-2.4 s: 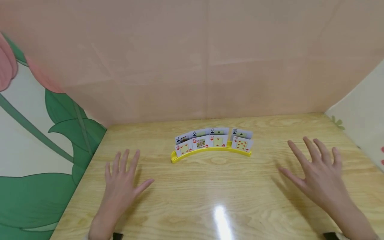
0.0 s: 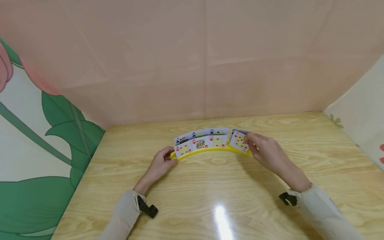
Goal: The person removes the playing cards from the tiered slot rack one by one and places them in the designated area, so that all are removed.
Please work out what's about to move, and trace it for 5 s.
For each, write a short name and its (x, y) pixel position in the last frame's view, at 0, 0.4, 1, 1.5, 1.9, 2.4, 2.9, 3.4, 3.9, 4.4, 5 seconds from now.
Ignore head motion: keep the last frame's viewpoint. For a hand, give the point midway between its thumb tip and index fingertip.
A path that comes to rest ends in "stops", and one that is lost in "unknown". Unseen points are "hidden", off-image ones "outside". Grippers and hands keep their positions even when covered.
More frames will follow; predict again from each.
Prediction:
seven of diamonds playing card: (239, 141) (241, 139) (247, 136) (252, 135) (258, 137) (270, 131) (264, 123) (261, 125) (255, 135) stops
right hand: (255, 144) (255, 140) (259, 136) (264, 134) (270, 134) (281, 125) (276, 119) (270, 124) (266, 133) (265, 137) (264, 137)

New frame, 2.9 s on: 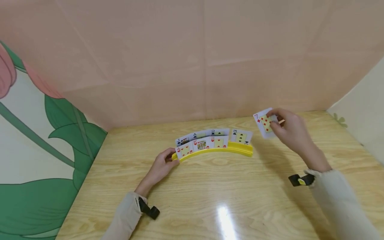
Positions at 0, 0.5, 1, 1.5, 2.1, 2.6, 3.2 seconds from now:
seven of diamonds playing card: (266, 123) (263, 126) (257, 135) stops
right hand: (278, 119) (272, 124) (268, 133) (267, 138) (266, 137) (266, 135) (264, 129)

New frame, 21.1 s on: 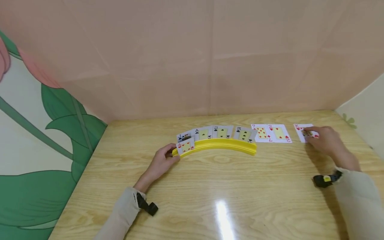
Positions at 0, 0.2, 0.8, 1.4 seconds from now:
king of hearts playing card: (307, 133) (302, 133) (297, 133) (295, 131)
right hand: (313, 133) (308, 133) (303, 133) (295, 125)

